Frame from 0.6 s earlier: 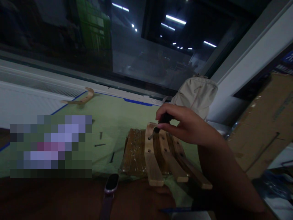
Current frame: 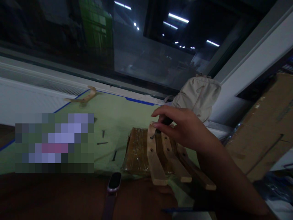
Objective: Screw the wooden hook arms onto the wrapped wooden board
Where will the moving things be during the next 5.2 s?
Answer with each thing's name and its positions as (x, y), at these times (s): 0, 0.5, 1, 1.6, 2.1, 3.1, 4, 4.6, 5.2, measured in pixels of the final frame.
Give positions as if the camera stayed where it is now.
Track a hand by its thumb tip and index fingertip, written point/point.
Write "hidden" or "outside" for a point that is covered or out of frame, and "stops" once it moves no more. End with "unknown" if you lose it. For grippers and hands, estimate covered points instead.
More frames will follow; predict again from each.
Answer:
right hand: (153, 126)/(153, 119) (156, 127)/(156, 122) (156, 124)/(154, 120) (152, 126)/(157, 123) (157, 128)/(158, 125) (166, 128)/(155, 119) (158, 122)/(156, 120) (160, 129)/(155, 123) (161, 128)/(152, 124)

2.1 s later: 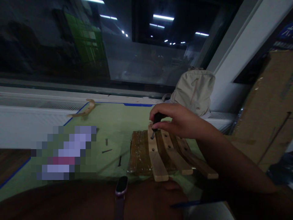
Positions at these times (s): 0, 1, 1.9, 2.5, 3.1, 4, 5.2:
right hand: (153, 128)/(154, 124) (161, 126)/(148, 119) (153, 122)/(151, 121) (155, 128)/(149, 123) (156, 127)/(146, 124) (157, 126)/(148, 123) (150, 126)/(151, 123)

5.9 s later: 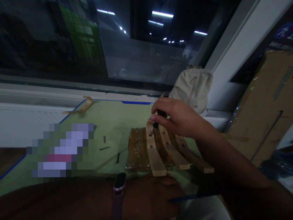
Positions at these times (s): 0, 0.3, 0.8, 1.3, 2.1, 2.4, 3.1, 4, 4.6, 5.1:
right hand: (150, 120)/(153, 117) (149, 124)/(153, 121) (151, 127)/(155, 123) (152, 122)/(156, 122) (153, 123)/(151, 121) (155, 126)/(153, 124) (146, 124)/(157, 122) (157, 125)/(149, 125) (152, 125)/(154, 123) (156, 120)/(151, 117)

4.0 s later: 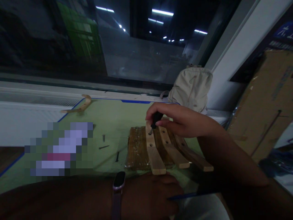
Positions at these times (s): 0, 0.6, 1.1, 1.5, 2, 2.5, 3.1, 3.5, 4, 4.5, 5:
right hand: (157, 123)/(148, 123) (152, 124)/(154, 121) (155, 118)/(151, 116) (153, 120)/(147, 115) (154, 119)/(155, 117) (149, 122)/(158, 120) (148, 122)/(157, 118) (155, 121)/(150, 120) (158, 121)/(146, 115) (156, 123)/(146, 114) (154, 122)/(145, 111)

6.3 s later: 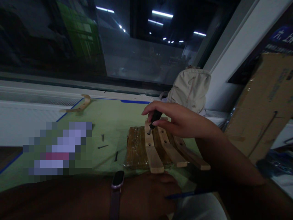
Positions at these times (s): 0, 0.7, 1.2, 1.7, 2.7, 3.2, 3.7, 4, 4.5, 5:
right hand: (154, 123)/(144, 118) (145, 126)/(152, 121) (147, 120)/(149, 115) (147, 120)/(151, 117) (148, 119)/(146, 115) (144, 124)/(141, 117) (157, 117)/(140, 114) (151, 119)/(156, 119) (150, 122)/(151, 118) (152, 125)/(147, 119)

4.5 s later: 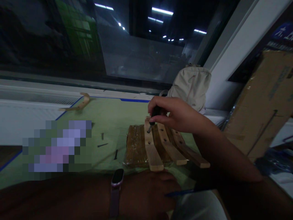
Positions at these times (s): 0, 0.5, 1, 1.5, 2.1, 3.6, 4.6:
right hand: (149, 120)/(151, 116) (151, 123)/(146, 117) (148, 121)/(148, 117) (151, 119)/(146, 113) (151, 120)/(152, 117) (154, 119)/(155, 121) (152, 110)/(146, 109)

